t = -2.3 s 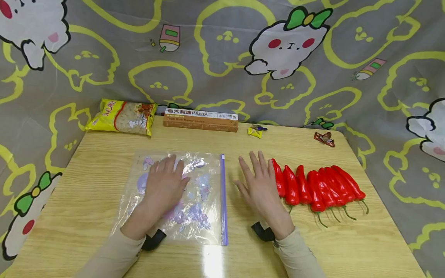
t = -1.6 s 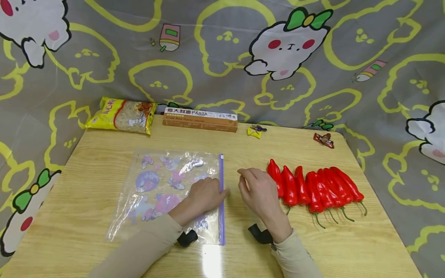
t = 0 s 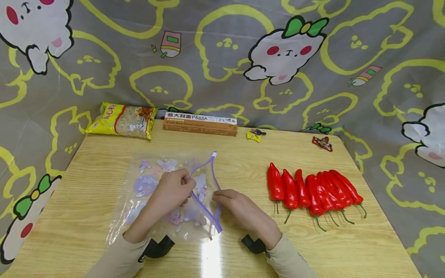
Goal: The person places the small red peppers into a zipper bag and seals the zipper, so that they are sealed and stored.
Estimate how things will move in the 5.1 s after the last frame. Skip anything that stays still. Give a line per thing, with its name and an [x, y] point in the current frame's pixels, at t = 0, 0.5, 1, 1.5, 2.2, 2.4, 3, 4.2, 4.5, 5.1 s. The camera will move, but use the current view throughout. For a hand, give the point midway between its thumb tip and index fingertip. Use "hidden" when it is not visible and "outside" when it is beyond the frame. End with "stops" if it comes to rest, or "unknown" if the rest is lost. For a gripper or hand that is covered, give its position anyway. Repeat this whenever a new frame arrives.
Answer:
clear zipper bag with purple seal: [165, 197] [156, 197] [153, 197] [153, 197] [151, 199] stops
small red pepper: [275, 182] [275, 182] [273, 179] [249, 184] [191, 208] [186, 210] [181, 212] stops
small red pepper: [289, 189] [289, 189] [289, 189] [289, 189] [289, 189] [289, 189] [289, 189] [215, 189] [197, 193] [189, 201]
right hand: [228, 203] [260, 181] [280, 191] [265, 189] [210, 204] [203, 205] [265, 182] [236, 188] [215, 191] [204, 192]

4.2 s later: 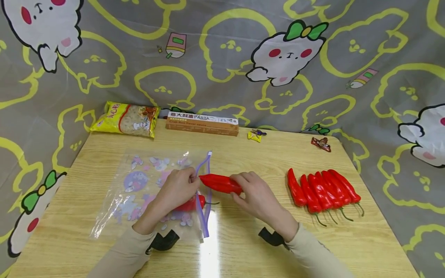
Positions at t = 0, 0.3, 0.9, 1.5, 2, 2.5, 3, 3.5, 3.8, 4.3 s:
small red pepper: [220, 184] [203, 189] [194, 197] [200, 191] stops
small red pepper: [296, 188] [296, 188] [296, 188] [296, 188] [290, 183] [242, 179] [205, 179] [197, 179] stops
right hand: [239, 186] [217, 189] [207, 189] [291, 176] [301, 191] [257, 183] [220, 179] [211, 182] [212, 184] [286, 182]

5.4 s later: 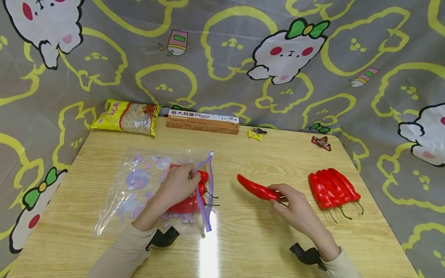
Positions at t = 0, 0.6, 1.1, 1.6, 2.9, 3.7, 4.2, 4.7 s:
small red pepper: [259, 189] [206, 209] [183, 215] [180, 218] stops
small red pepper: [319, 191] [319, 191] [319, 191] [319, 191] [282, 179] [211, 170] [197, 163] [190, 162]
right hand: [277, 194] [226, 207] [209, 212] [235, 193] [293, 184] [226, 174] [216, 170] [221, 171]

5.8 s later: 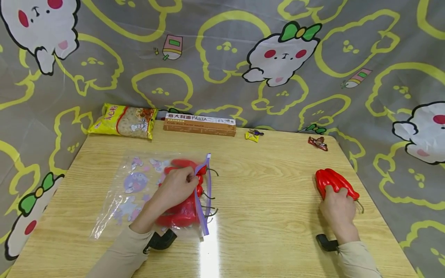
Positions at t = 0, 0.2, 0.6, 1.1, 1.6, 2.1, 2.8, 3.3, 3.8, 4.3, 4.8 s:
small red pepper: [323, 184] [321, 185] [278, 175] [207, 199] [187, 201] hidden hidden hidden hidden hidden hidden
small red pepper: [332, 181] [332, 181] [332, 181] [332, 181] [332, 181] [332, 181] [332, 181] [324, 183] [274, 179] [214, 183] [201, 182]
right hand: [335, 196] [332, 195] [294, 184] [228, 198] [205, 193] [214, 191] [346, 182] [344, 192] [289, 179] [231, 183] [210, 181]

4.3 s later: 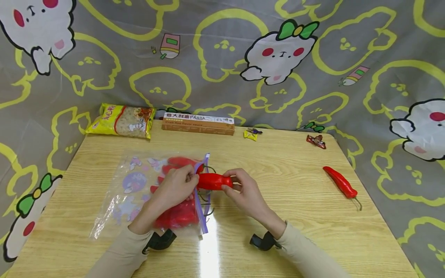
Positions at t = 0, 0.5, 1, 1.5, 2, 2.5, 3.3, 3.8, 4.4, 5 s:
clear zipper bag with purple seal: [152, 193] [152, 193] [152, 193] [151, 193] [151, 194] [151, 193] [150, 191] [152, 192] [154, 194] [180, 199]
small red pepper: [176, 221] [176, 221] [176, 221] [176, 221] [176, 221] [176, 221] [176, 221] [176, 221] [176, 221] [174, 230]
small red pepper: [184, 162] [184, 162] [184, 162] [184, 162] [184, 162] [184, 162] [184, 162] [184, 162] [184, 162] [221, 179]
small red pepper: [213, 181] [199, 181] hidden hidden hidden hidden hidden hidden hidden hidden
small red pepper: [341, 181] [341, 181] [341, 181] [341, 181] [336, 178] [320, 169] [208, 200] [184, 206] [181, 208] hidden
left hand: [204, 179] [204, 179] [203, 179] [203, 178] [202, 179] [201, 180] [201, 176] [203, 176] [207, 182] [233, 212]
right hand: [230, 181] [209, 180] [203, 180] [279, 163] [351, 184] [331, 176] [227, 202] [207, 203] [226, 195] [252, 182]

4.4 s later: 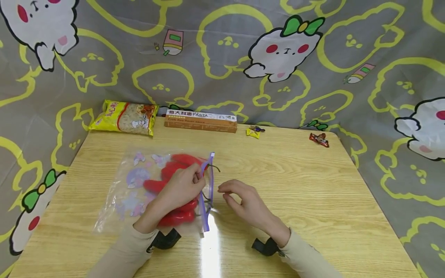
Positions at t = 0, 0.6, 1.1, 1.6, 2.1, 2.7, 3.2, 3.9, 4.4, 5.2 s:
clear zipper bag with purple seal: [157, 191] [183, 196] [195, 195] [195, 197] [221, 187] [218, 168] [214, 166] [220, 173] stops
small red pepper: [177, 219] [177, 227] [179, 228] [180, 226] hidden hidden hidden hidden hidden hidden
small red pepper: [188, 160] [224, 176] [231, 184] [233, 185] [256, 177] hidden hidden hidden hidden hidden
left hand: [210, 180] [236, 209] [234, 247] [218, 265] [196, 211] [166, 134] [174, 126] [282, 145] [280, 146] [274, 142]
right hand: [229, 193] [254, 180] [256, 189] [262, 192] [285, 175] [292, 147] [287, 138] stops

